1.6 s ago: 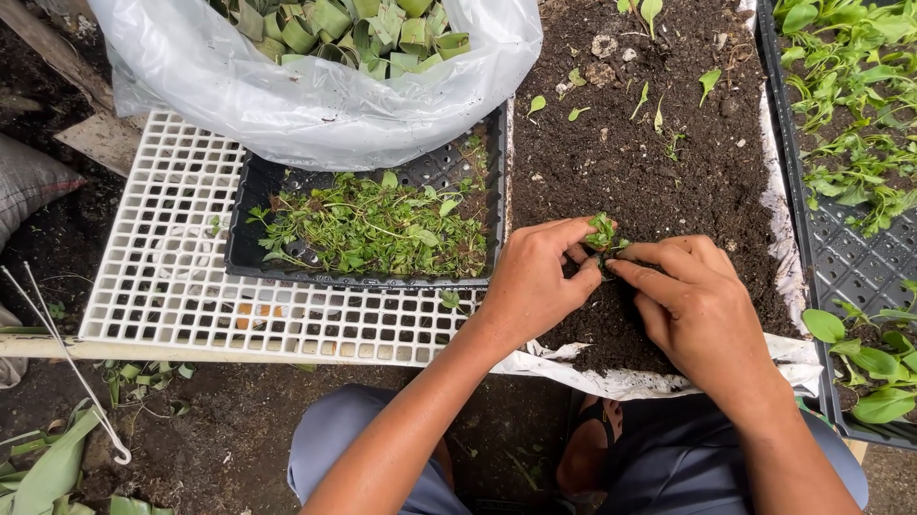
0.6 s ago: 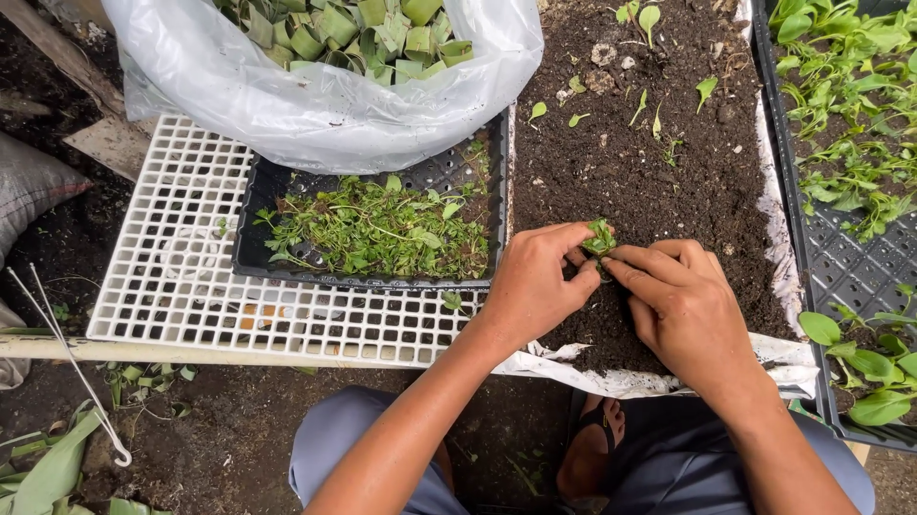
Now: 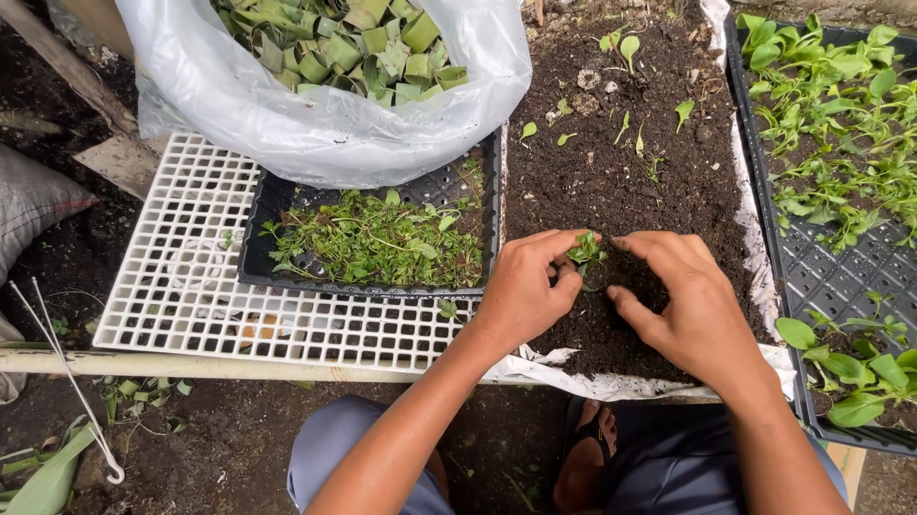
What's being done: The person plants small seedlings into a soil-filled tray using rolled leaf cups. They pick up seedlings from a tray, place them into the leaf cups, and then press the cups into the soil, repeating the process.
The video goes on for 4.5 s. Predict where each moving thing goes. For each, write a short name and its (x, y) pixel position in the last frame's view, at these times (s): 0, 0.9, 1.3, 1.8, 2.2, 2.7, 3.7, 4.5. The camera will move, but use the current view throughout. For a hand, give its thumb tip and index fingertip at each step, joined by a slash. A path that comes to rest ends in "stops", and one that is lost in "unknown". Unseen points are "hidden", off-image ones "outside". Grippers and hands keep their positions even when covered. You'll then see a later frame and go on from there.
leaf cup with seedling: (590, 263) (596, 288) (794, 293) (900, 325) hidden hidden hidden hidden
left hand: (570, 269)/(592, 231) (517, 257)/(526, 202) (525, 260)/(535, 209) (526, 258)/(532, 207) (530, 261)/(534, 208) (595, 294)/(624, 260) (466, 116)/(472, 82) (314, 34)/(332, 23)
right hand: (613, 292)/(616, 245) (611, 307)/(602, 266) (802, 306)/(807, 262) (882, 344)/(872, 314) (894, 349)/(868, 328) (669, 294)/(648, 281) (609, 290)/(613, 238) (587, 309)/(583, 285)

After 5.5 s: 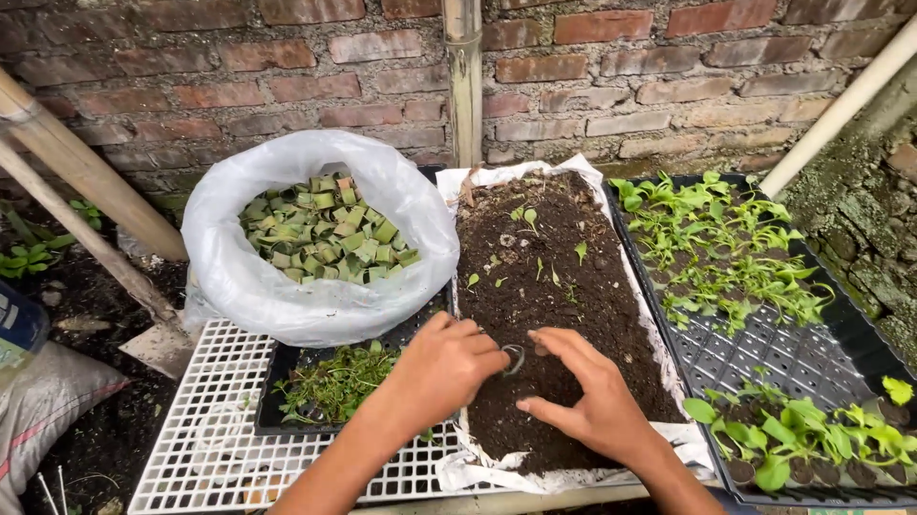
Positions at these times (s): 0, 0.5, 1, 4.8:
rolled leaf cup: (512, 359) (592, 338) (549, 376) hidden
left hand: (488, 362)/(508, 361) (532, 346)/(545, 314) (522, 323)/(527, 300) (375, 254)/(364, 226)
right hand: (520, 405)/(528, 334) (587, 357)/(584, 321) (548, 399)/(541, 370) unknown

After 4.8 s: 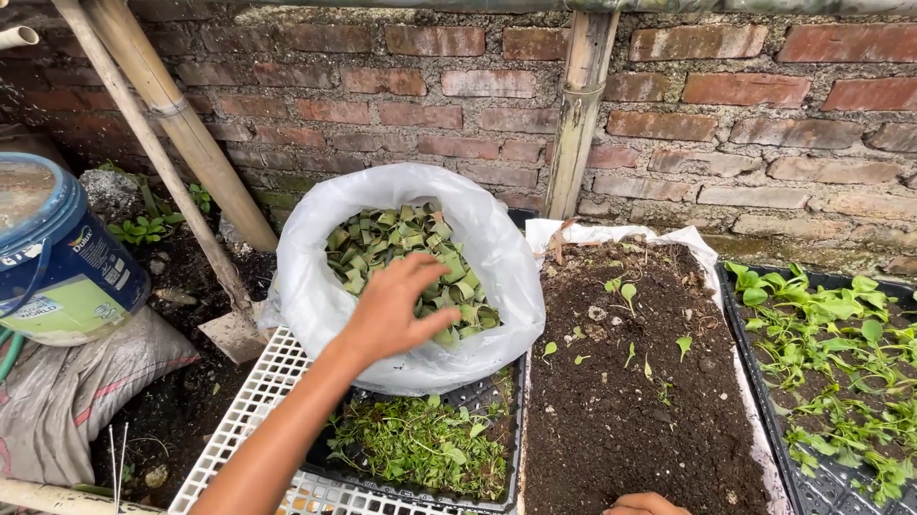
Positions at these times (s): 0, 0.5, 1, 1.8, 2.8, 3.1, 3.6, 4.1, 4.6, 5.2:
rolled leaf cup: hidden hidden hidden hidden (554, 477) (545, 458) (535, 472) (529, 470) stops
left hand: (459, 311)/(452, 275) (459, 346)/(472, 342) (425, 305)/(434, 293) (369, 306)/(378, 277) (558, 493)/(562, 456) (551, 474)/(553, 439) (539, 489)/(542, 450) (534, 486)/(537, 450) (537, 485)/(539, 445) (533, 480)/(535, 443)

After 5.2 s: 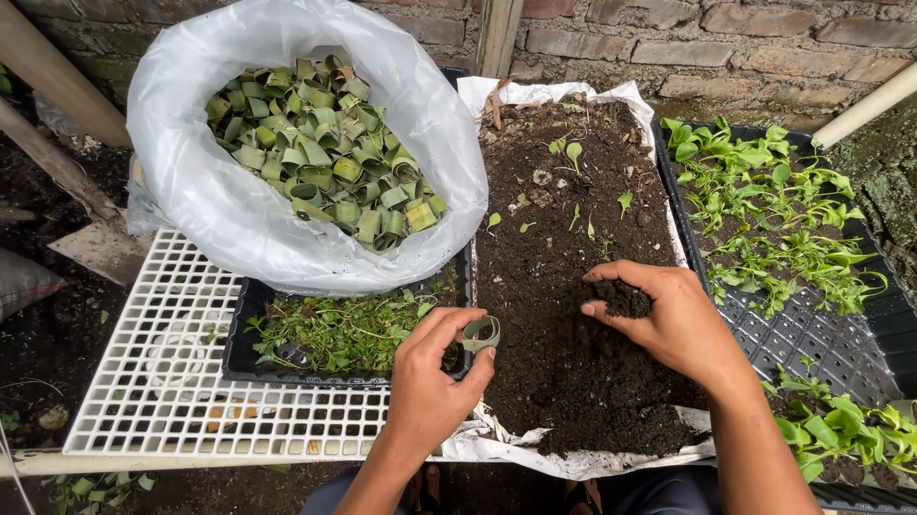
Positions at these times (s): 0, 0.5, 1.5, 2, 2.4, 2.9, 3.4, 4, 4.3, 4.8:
rolled leaf cup: (480, 333) (471, 329) (473, 331) (487, 341) (503, 346) (504, 346) (502, 347) (501, 347) (497, 342) (504, 351)
left hand: (487, 347)/(486, 312) (478, 342)/(477, 308) (480, 345)/(478, 311) (494, 358)/(495, 321) (510, 362)/(510, 324) (511, 363)/(511, 324) (510, 363)/(511, 325) (509, 363)/(511, 327) (506, 357)/(506, 318) (511, 368)/(513, 329)
right hand: (587, 314)/(589, 282) (510, 412)/(491, 302) (518, 399)/(501, 329) (552, 327)/(545, 289) (567, 312)/(575, 268) (593, 322)/(594, 294) (600, 346)/(584, 326) (637, 288)/(656, 221) (655, 400)/(652, 386) (662, 384)/(668, 382)

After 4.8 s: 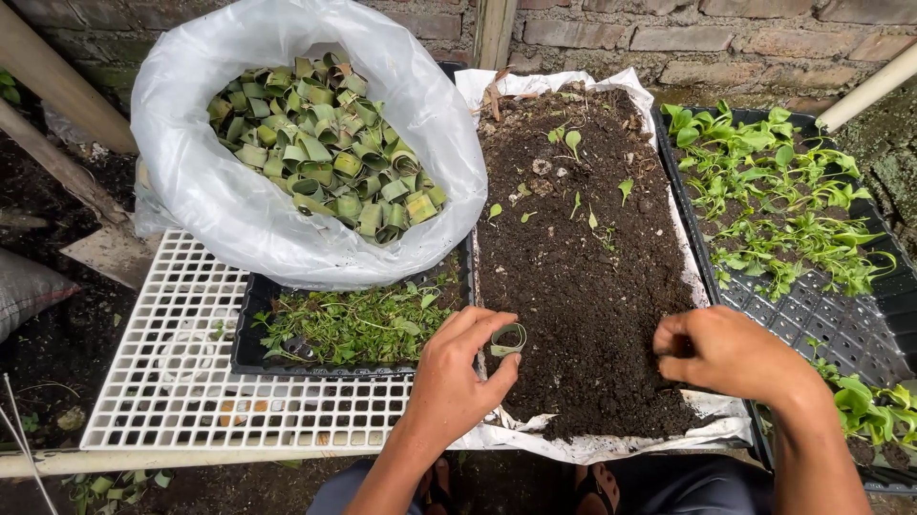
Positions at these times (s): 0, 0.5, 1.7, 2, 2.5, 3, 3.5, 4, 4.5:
rolled leaf cup: (507, 339) (509, 339) (528, 351) (526, 353) (523, 350) (521, 349) stops
left hand: (515, 356)/(516, 317) (517, 354)/(516, 316) (534, 368)/(538, 329) (533, 368)/(535, 332) (529, 367)/(532, 329) (528, 365)/(530, 328) stops
right hand: (667, 370)/(673, 367) (558, 401)/(552, 369) (599, 350)/(580, 302) (609, 309)/(598, 254) (617, 310)/(609, 284) (607, 362)/(603, 344) (572, 376)/(547, 342) (599, 307)/(586, 282) (599, 391)/(576, 334)

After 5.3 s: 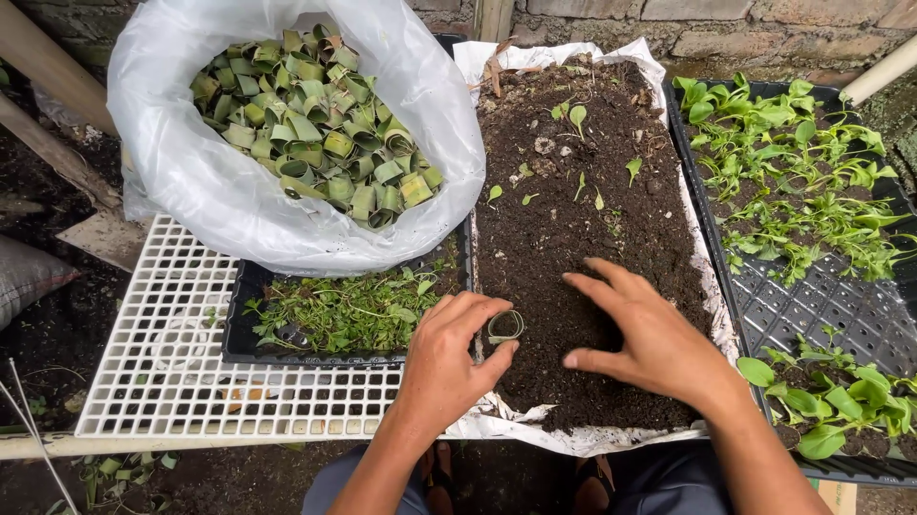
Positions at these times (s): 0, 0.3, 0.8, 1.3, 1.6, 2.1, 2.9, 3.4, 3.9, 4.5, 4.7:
rolled leaf cup: (504, 326) (500, 323) (521, 343) (525, 344) (528, 344) (528, 342) (526, 342) (524, 342) (528, 344) (536, 360) (547, 359)
left hand: (513, 342)/(511, 305) (508, 339)/(504, 302) (526, 359)/(529, 318) (533, 359)/(533, 321) (536, 358)/(536, 320) (534, 359)/(536, 322) (534, 358)/(534, 321) (531, 359)/(533, 322) (535, 361)/(538, 324) (543, 380)/(543, 340) (560, 383)/(554, 330)
right hand: (563, 366)/(566, 276) (550, 347)/(541, 315) (578, 335)/(554, 302) (588, 323)/(593, 304) (631, 233)/(669, 165) (585, 360)/(567, 322) (618, 317)/(612, 288) (649, 277)/(660, 215) (632, 316)/(627, 285) (573, 361)/(560, 324) (587, 336)/(574, 302)

